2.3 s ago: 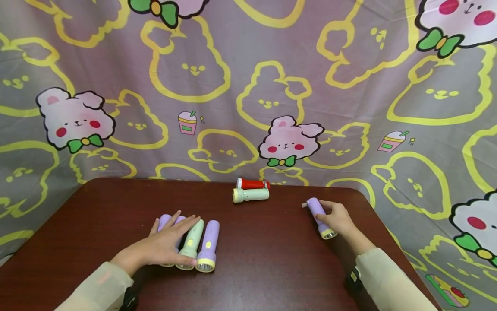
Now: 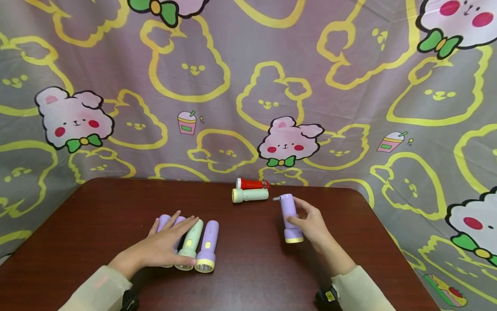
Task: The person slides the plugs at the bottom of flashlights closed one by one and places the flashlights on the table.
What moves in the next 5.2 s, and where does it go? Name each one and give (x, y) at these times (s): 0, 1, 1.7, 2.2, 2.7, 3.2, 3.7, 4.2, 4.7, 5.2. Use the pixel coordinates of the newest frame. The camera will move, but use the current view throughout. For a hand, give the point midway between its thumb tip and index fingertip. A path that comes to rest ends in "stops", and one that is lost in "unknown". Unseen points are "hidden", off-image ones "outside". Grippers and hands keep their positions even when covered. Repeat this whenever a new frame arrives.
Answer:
purple flashlight with yellow rim: (290, 219) (269, 225) (256, 229) (246, 229) (244, 229) (241, 228) stops
right hand: (289, 208) (266, 213) (253, 218) (244, 217) (241, 217) stops

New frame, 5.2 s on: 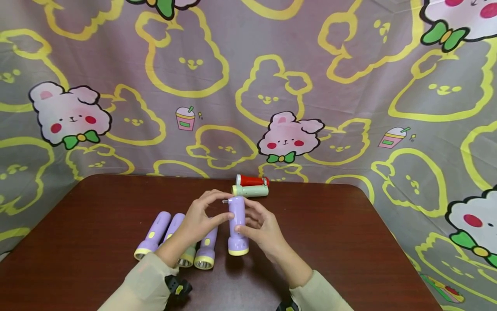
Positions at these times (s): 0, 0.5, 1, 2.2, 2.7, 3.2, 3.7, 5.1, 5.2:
purple flashlight with yellow rim: (238, 225) (236, 227) (236, 227) (235, 227) (235, 226) (236, 226) (236, 226) (232, 239) (231, 239)
left hand: (233, 207) (233, 207) (234, 208) (233, 207) (230, 207) (214, 211) (202, 220) (211, 234) (211, 234)
right hand: (237, 213) (236, 214) (235, 215) (235, 215) (236, 214) (236, 213) (235, 212) (227, 226) (227, 227)

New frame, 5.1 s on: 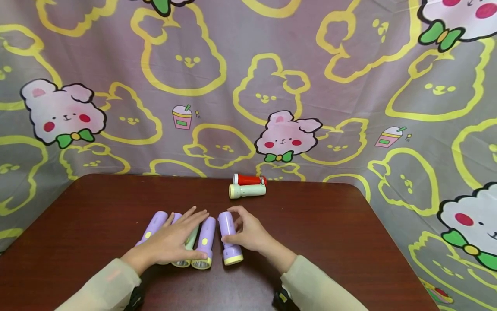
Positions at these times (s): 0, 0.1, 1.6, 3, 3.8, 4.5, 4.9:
right hand: (225, 226) (224, 227) (222, 232) (266, 196) (262, 190) (260, 195) (262, 191)

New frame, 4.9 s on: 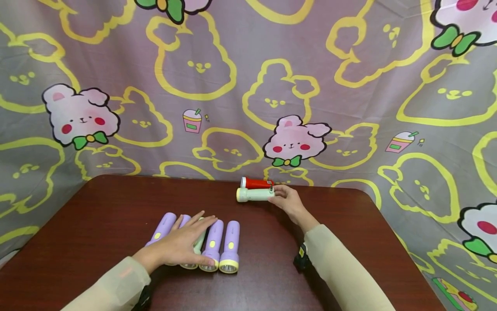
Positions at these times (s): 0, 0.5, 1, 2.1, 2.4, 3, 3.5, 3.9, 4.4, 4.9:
mint green flashlight with yellow rim: (256, 194) (260, 196) (269, 196) (275, 206) (274, 212) (274, 219) (269, 225) (264, 229) (259, 231) (257, 232)
right hand: (270, 194) (273, 192) (281, 189) (282, 192) (280, 196) (277, 200) (271, 203) (266, 206) (259, 209) (257, 211)

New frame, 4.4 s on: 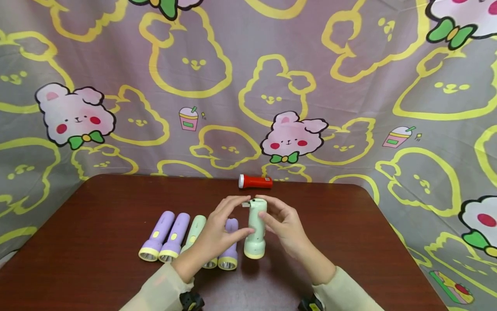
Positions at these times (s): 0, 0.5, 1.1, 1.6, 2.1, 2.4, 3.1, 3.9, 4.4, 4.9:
mint green flashlight with yellow rim: (256, 228) (254, 229) (252, 229) (252, 230) (251, 231) (251, 233) (249, 236) (246, 234) (249, 231) (252, 232)
left hand: (252, 215) (253, 215) (251, 215) (250, 216) (250, 218) (251, 220) (251, 224) (247, 220) (249, 217) (242, 212)
right hand: (257, 206) (255, 208) (253, 211) (252, 212) (251, 213) (251, 214) (248, 217) (247, 221) (250, 218) (252, 216)

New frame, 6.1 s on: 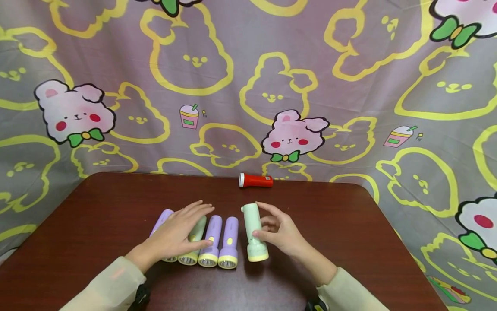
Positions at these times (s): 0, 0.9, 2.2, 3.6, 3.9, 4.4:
mint green flashlight with yellow rim: (254, 232) (252, 241) (248, 243) stops
left hand: (213, 225) (221, 235) unknown
right hand: (253, 219) (247, 227) (246, 231) (272, 200) (275, 190) (274, 181)

